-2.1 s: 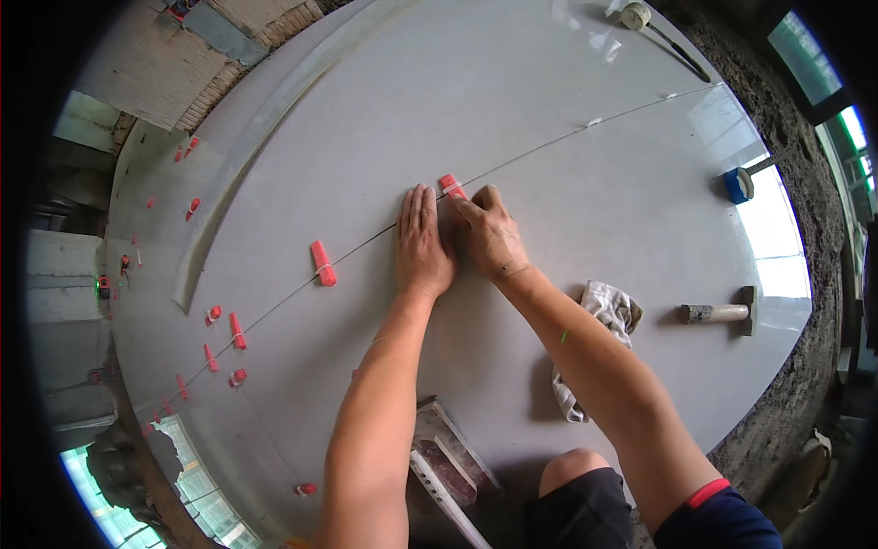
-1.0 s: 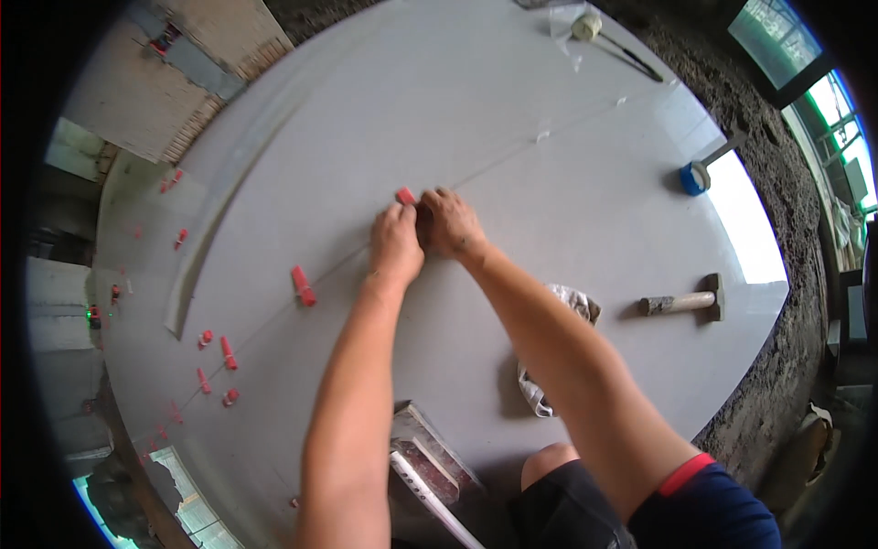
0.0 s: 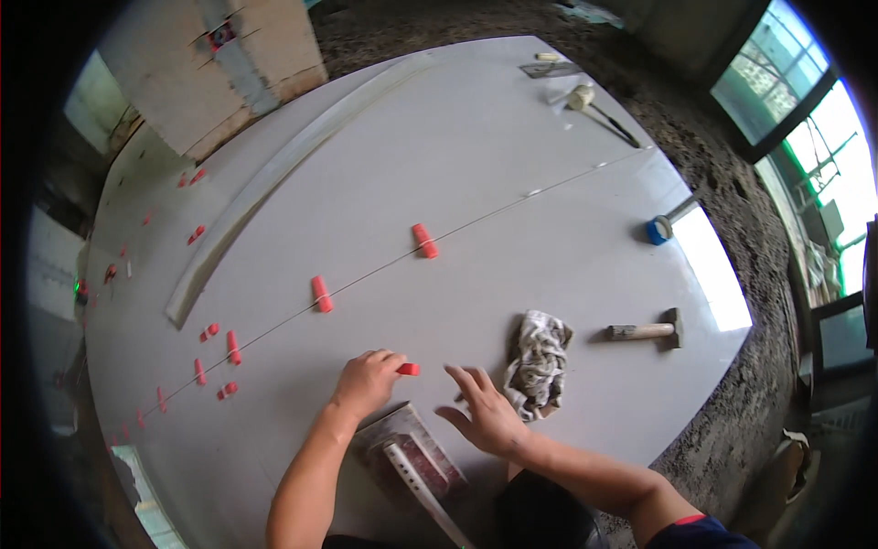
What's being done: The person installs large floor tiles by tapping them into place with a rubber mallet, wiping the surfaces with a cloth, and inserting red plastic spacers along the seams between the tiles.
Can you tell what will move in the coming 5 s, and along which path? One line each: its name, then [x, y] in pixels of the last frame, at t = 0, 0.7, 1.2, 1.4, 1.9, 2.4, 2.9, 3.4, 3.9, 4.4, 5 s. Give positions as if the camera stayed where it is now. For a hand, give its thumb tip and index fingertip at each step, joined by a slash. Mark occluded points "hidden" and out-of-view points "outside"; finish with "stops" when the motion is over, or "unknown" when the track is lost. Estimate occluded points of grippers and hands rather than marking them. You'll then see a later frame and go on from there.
red plastic wedge spacer: [405, 369] [537, 201] [531, 194] stops
tile beating paddle with white handle: [409, 460] [409, 460] [409, 460] [409, 460] [409, 460] [409, 460] [409, 460] [409, 460] [409, 460] [409, 460] [433, 197]
left hand: [397, 376]/[402, 368] [404, 287]/[367, 265] [400, 286]/[367, 262] [401, 285]/[367, 263] [404, 285]/[369, 264] [411, 285]/[382, 262] [403, 281]/[379, 258] [405, 268]/[373, 245] [396, 245]/[363, 224] [396, 324]/[360, 293] [386, 304]/[356, 272]
right hand: [447, 412]/[454, 374] [541, 211]/[543, 207] [523, 188]/[547, 203] [524, 184]/[543, 202] [529, 186]/[542, 198] [522, 185]/[539, 197] [526, 206]/[538, 205] [510, 387]/[515, 350] [517, 376]/[520, 344] [469, 527]/[474, 513] [512, 292]/[522, 316]

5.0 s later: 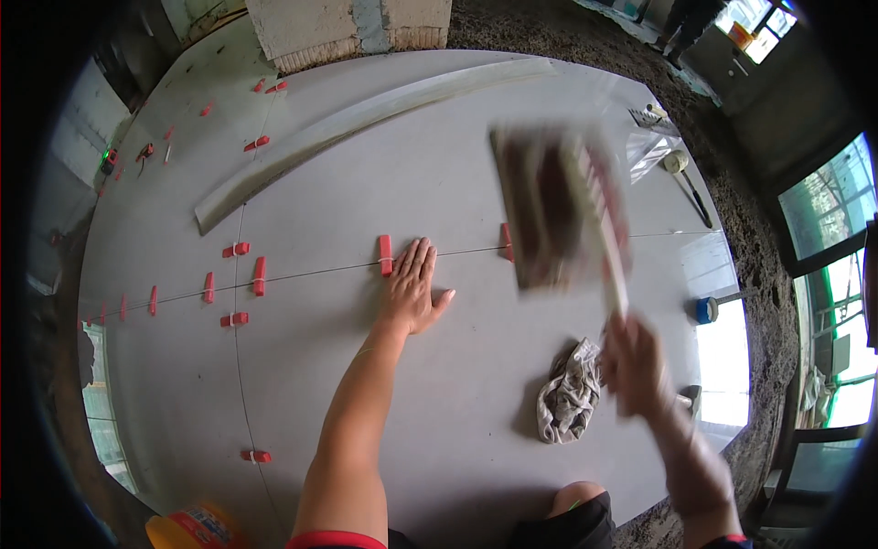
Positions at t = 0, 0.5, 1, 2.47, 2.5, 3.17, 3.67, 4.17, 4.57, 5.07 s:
tile beating paddle with white handle: [558, 206] [489, 159] [471, 171] [448, 180] [448, 180] [440, 95] [446, 191] stops
yellow bucket of spacers: [195, 530] [195, 530] [195, 530] [195, 530] [195, 530] [195, 530] [195, 530] [195, 530] [195, 530] outside
left hand: [449, 290]/[430, 246] [450, 292]/[430, 248] [449, 290]/[430, 246] [465, 328]/[439, 286] [454, 335]/[428, 293] [369, 282]/[330, 257] [363, 305]/[329, 276] [346, 437]/[340, 419] outside outside
right hand: [612, 327]/[605, 351] [520, 169]/[528, 202] [503, 179]/[512, 213] [482, 198]/[495, 230] [483, 199]/[496, 230] [506, 153]/[514, 188] [509, 361]/[505, 391] [592, 541]/[578, 540] outside outside

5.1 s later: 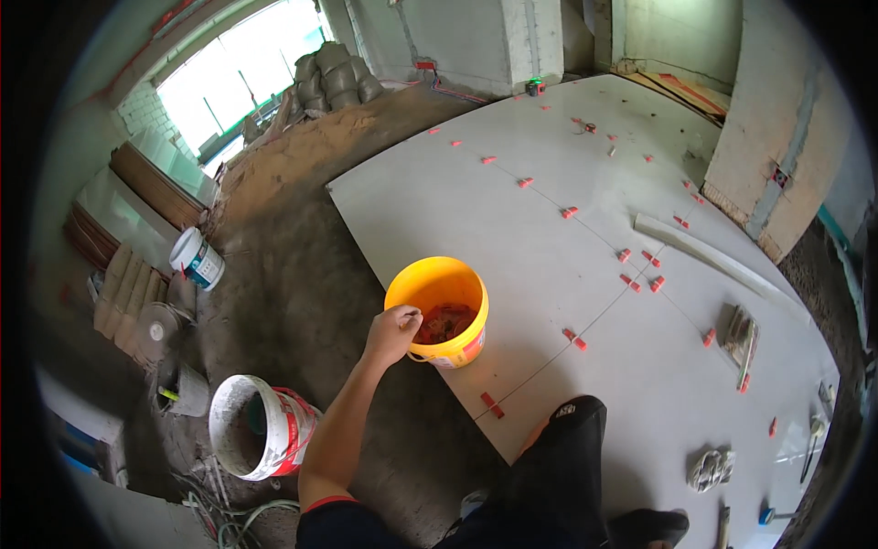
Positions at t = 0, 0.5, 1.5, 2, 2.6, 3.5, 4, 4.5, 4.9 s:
red plastic wedge spacer: hidden hidden hidden hidden outside outside [770, 495] [785, 472] [790, 463]
red plastic wedge spacer: hidden hidden hidden hidden [677, 529] [709, 470] stops
yellow bucket of spacers: [438, 313] [469, 330] [504, 332] [504, 332] [504, 332] [504, 332] hidden hidden hidden
left hand: [418, 315]/[412, 311] [465, 382]/[468, 373] [508, 335]/[513, 335] [516, 329]/[525, 323] [665, 531]/[665, 532] [701, 478]/[709, 457] [739, 435]/[746, 414] [763, 409]/[768, 385] [761, 407]/[766, 383]
right hand: [657, 543]/[650, 545] outside outside outside outside/[678, 540] outside [762, 502]/[759, 507] [779, 480]/[777, 485] [787, 464]/[782, 479]

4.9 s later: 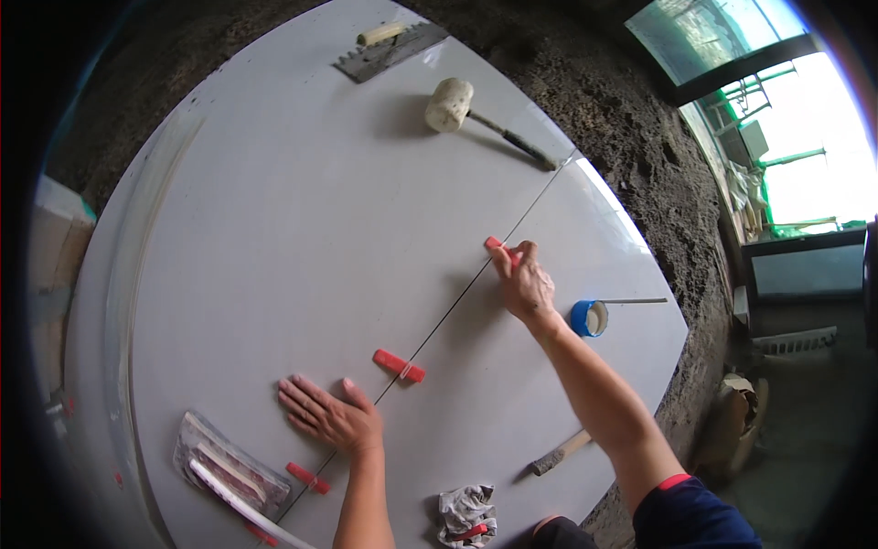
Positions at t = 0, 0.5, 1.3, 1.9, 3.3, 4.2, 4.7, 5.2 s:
red plastic wedge spacer: [471, 531] [471, 531] [541, 330] [569, 174] [562, 158] stops
white rubber mallet: [469, 114] [469, 114] [469, 114] [469, 114] [469, 114] [469, 114] [465, 118] [531, 156]
right hand: [497, 249]/[520, 250] [504, 246]/[512, 255] [480, 540]/[466, 531] [566, 189]/[569, 191] [567, 154]/[575, 166] [565, 171]/[569, 186] [491, 160]/[507, 148] [532, 211]/[531, 234]

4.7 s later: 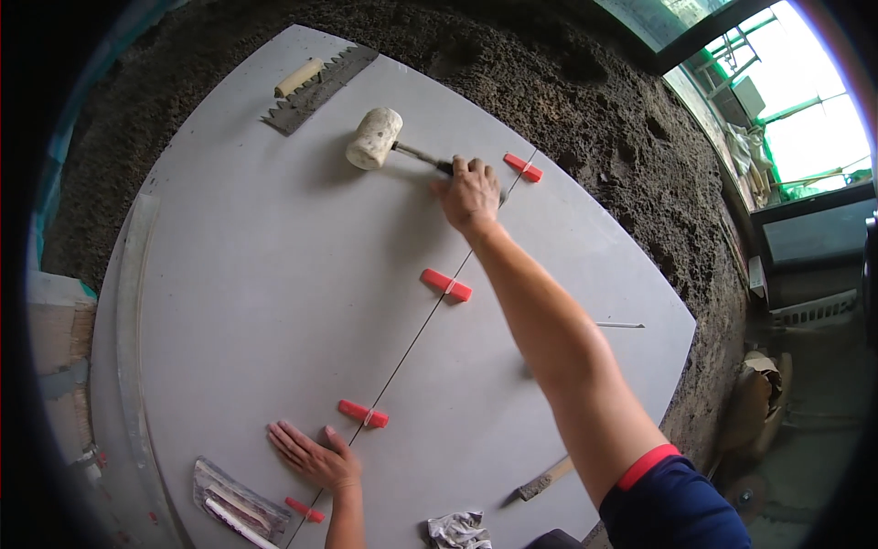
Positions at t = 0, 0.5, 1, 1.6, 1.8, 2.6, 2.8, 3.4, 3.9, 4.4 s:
white rubber mallet: [398, 147] [460, 183] [384, 286] [327, 345] [327, 345] [534, 367] [537, 319] [491, 399] [437, 440] [437, 440]
right hand: [438, 183]/[456, 165] [476, 242]/[484, 264] [423, 318]/[440, 356] [399, 368]/[404, 324] [410, 369]/[415, 326] [531, 390]/[530, 405] [539, 343]/[527, 370] [501, 419]/[514, 419] [467, 232]/[490, 202] [483, 233]/[502, 202]

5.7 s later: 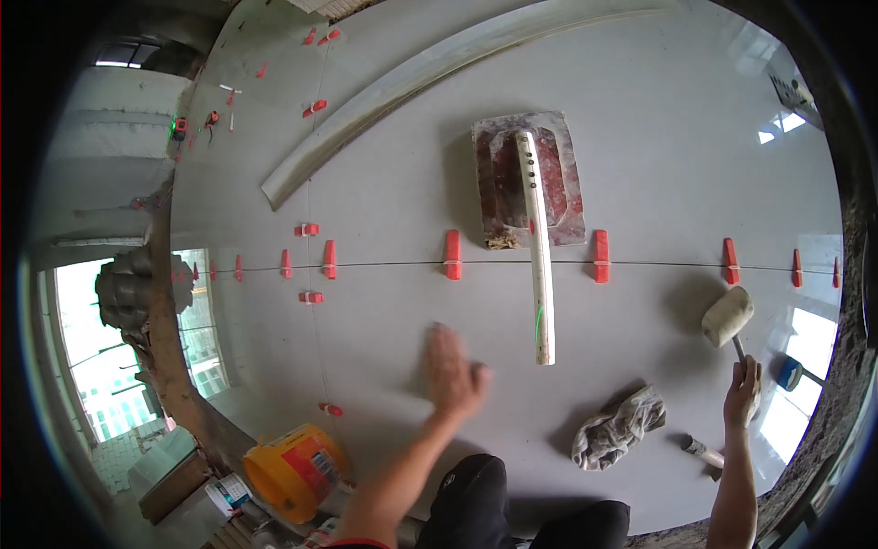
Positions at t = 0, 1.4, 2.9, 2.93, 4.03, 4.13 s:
dirty white cloth: [619, 427] [619, 427] [629, 411] [636, 408] [346, 358] [351, 370]
white rubber mallet: [735, 338] [586, 412] [456, 405] stops
left hand: [492, 369]/[458, 330] [367, 354]/[331, 356] [383, 435]/[350, 419] stops
right hand: [740, 366]/[747, 355] [602, 439]/[599, 456] [590, 405]/[618, 376] [597, 404]/[626, 375] [343, 379]/[331, 362] [354, 392]/[339, 378]

